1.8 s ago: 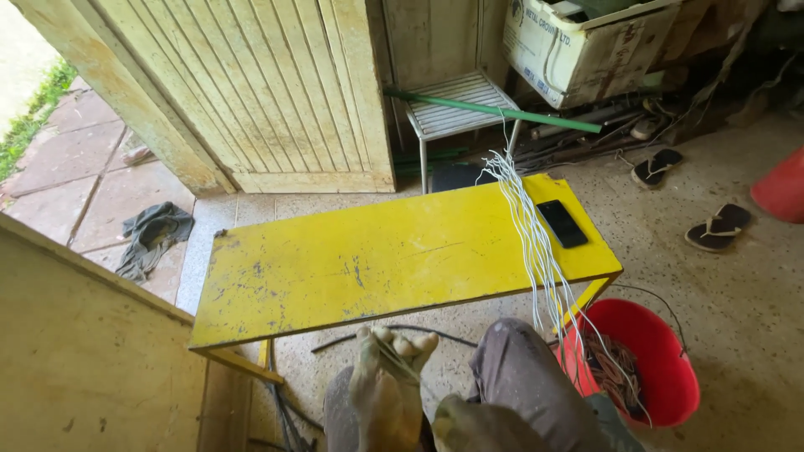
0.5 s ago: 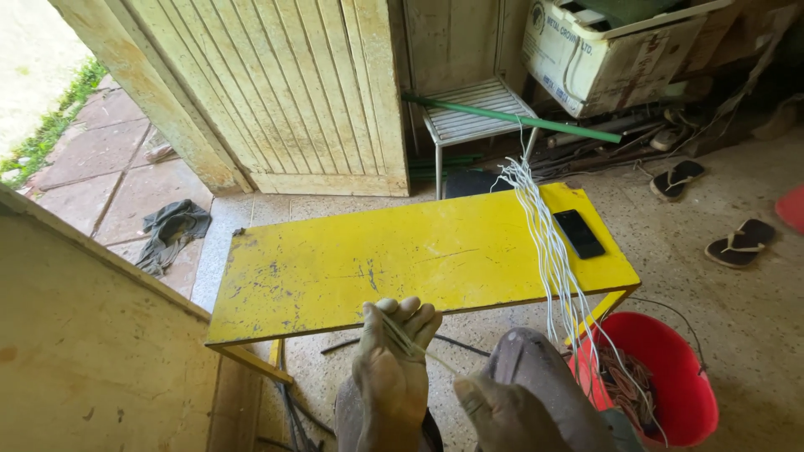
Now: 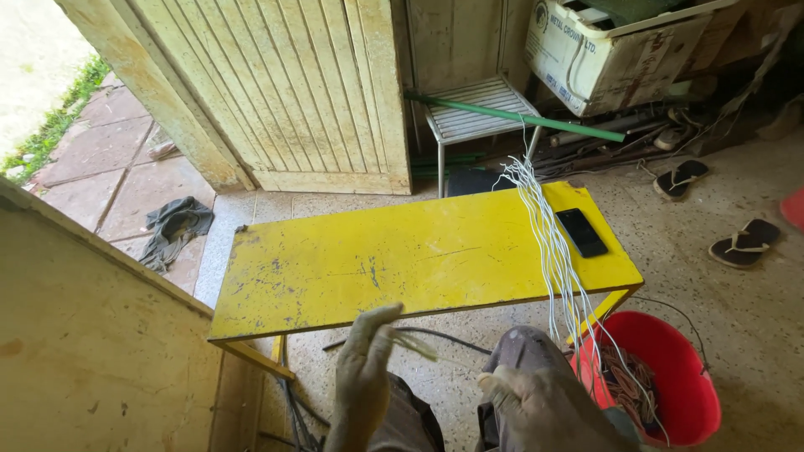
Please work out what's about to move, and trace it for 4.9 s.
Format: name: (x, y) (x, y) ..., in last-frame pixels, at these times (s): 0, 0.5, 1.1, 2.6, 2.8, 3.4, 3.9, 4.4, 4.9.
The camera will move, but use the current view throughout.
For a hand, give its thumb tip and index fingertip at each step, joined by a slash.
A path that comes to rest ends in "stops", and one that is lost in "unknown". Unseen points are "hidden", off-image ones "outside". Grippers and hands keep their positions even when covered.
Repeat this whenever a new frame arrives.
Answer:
white wire: (413, 344) (425, 355) (406, 357) (412, 352) (404, 357) (431, 374) (431, 367) (431, 360) (422, 353)
left hand: (392, 333)/(408, 320) (409, 370)/(406, 387) (371, 330)/(399, 328) (378, 324)/(411, 327) (371, 330)/(397, 306) (431, 380)/(420, 383) (402, 342)/(439, 358) (405, 345)/(429, 360) (398, 337)/(428, 336)
right hand: (488, 385)/(492, 402) (500, 348)/(533, 363) (451, 389)/(468, 413) (448, 399)/(469, 435) (448, 391)/(474, 428) (508, 367)/(552, 385) (499, 386)/(493, 412) (482, 384)/(504, 424) (457, 397)/(468, 417)

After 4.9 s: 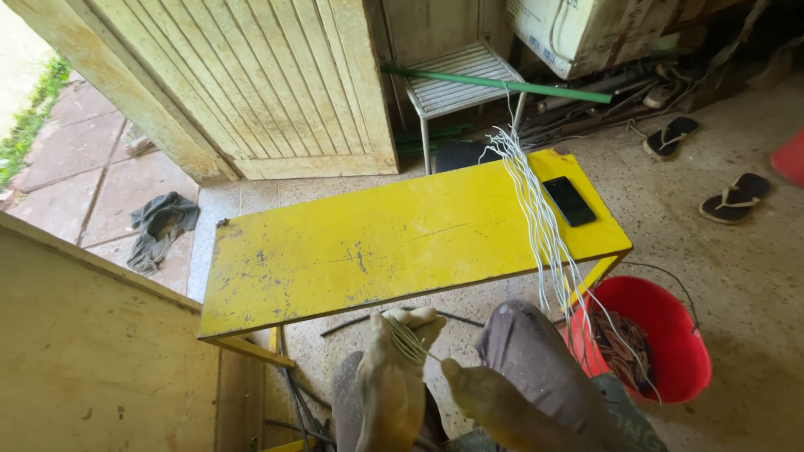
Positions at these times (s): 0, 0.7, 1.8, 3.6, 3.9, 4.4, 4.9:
white wire: (406, 340) (424, 359) (416, 373) hidden hidden hidden hidden
left hand: (377, 327)/(408, 324) (437, 369)/(433, 363) (381, 335)/(419, 348) (520, 347)/(531, 349) unknown
right hand: (445, 381)/(458, 399) (473, 351)/(514, 379) (438, 414)/(464, 430) (563, 276)/(565, 277) (576, 262)/(574, 265) (568, 270)/(569, 272) (576, 274)/(571, 276)

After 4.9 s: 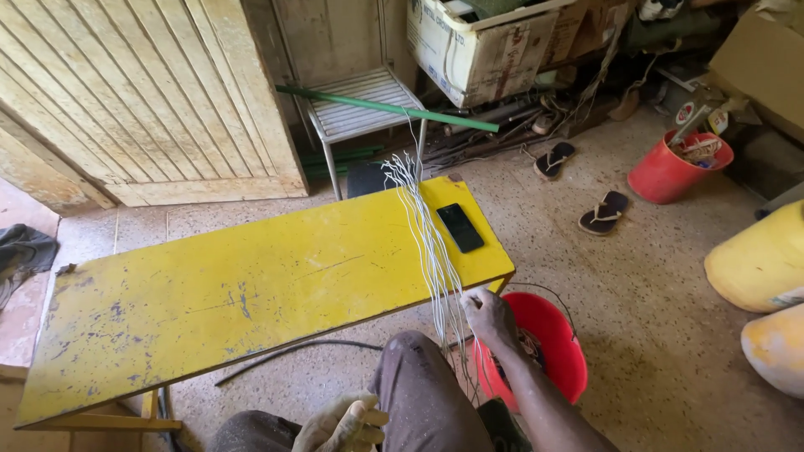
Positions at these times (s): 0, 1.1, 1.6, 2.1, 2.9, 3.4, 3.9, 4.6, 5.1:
white wire: hidden (420, 258) (388, 288) (335, 335) (330, 319) (323, 345) (344, 352) (287, 367) (228, 399)
right hand: (468, 301)/(464, 302) (420, 270)/(426, 274) unknown

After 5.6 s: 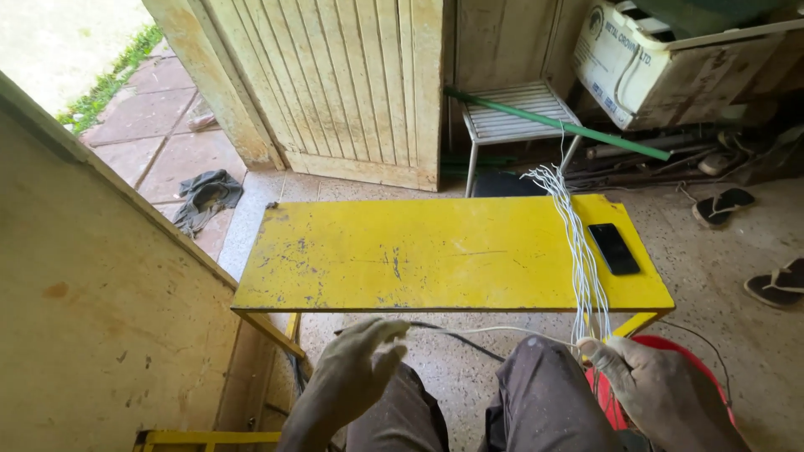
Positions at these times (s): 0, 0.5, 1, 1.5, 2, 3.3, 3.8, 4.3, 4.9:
white wire: (490, 330) (484, 326) (484, 314) (424, 327) (437, 321) (425, 347) (436, 354) (424, 321) (461, 329)
left hand: (403, 350)/(407, 330) (413, 326)/(409, 315) (408, 341)/(412, 325) (343, 300)/(370, 289) (397, 322)/(396, 289) (376, 307)/(404, 278) (417, 304)/(433, 301) (391, 306)/(383, 273) (437, 347)/(424, 363)
right hand: (584, 347)/(620, 386) (594, 346)/(619, 375) (587, 331)/(596, 352) (514, 370)/(539, 403) (547, 355)/(574, 406) (476, 381)/(509, 425) unknown

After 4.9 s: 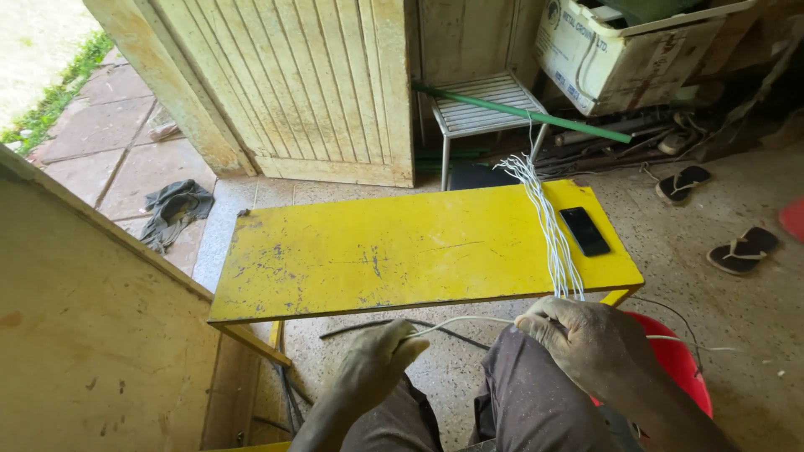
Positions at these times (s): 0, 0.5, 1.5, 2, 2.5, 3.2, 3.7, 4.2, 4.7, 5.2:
white wire: (442, 324) (396, 328) (418, 345) (418, 333) (387, 338) (428, 328) (389, 332) (439, 377) (427, 325) (396, 322)
left hand: (420, 343)/(409, 361) (359, 301)/(386, 295) (383, 333)/(381, 302) (395, 346)/(402, 371) (348, 320)/(384, 310) (425, 357)/(418, 352) (344, 307)/(375, 307) (432, 396)/(424, 378) (399, 337)/(409, 339) (381, 314)/(383, 288)
right hand: (523, 321)/(531, 330) (442, 359)/(450, 398) (514, 381)/(520, 384) (495, 328)/(476, 309) (441, 379)/(428, 347) (500, 324)/(501, 320) (446, 385)/(464, 403) (475, 393)/(497, 401) (532, 328)/(559, 353) (477, 372)/(489, 383)

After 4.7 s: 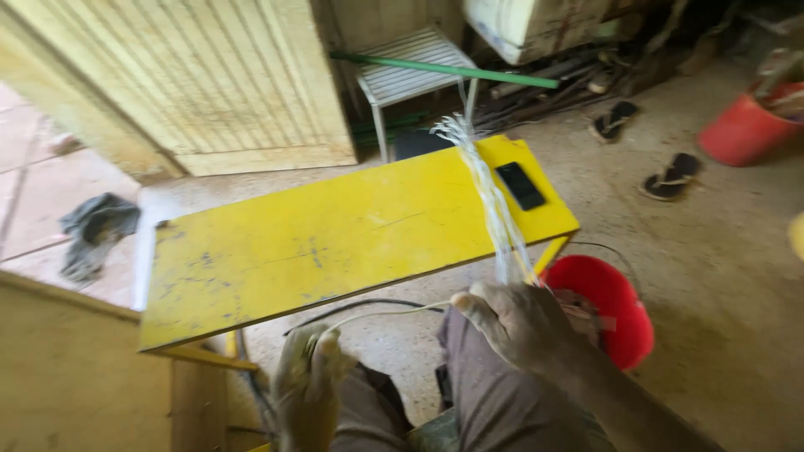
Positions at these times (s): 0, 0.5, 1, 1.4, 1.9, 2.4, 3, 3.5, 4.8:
white wire: (352, 321) (320, 324) (365, 370) (354, 341) (317, 330) (364, 363) (349, 327) (335, 345) (376, 372)
left hand: (325, 340)/(339, 338) (297, 322)/(298, 291) (383, 402)/(386, 352) (369, 358)/(357, 345) (273, 314)/(315, 300) (372, 370)/(361, 333) (319, 315)/(357, 321) (302, 336)/(327, 311) (346, 360)/(394, 349)
right hand: (459, 305)/(491, 323) (415, 358)/(431, 363) (430, 333)/(467, 336) (444, 299)/(453, 294) (384, 366)/(406, 404) (418, 370)/(434, 377) (424, 339)/(412, 345) (398, 369)/(409, 402) (405, 358)/(446, 402)

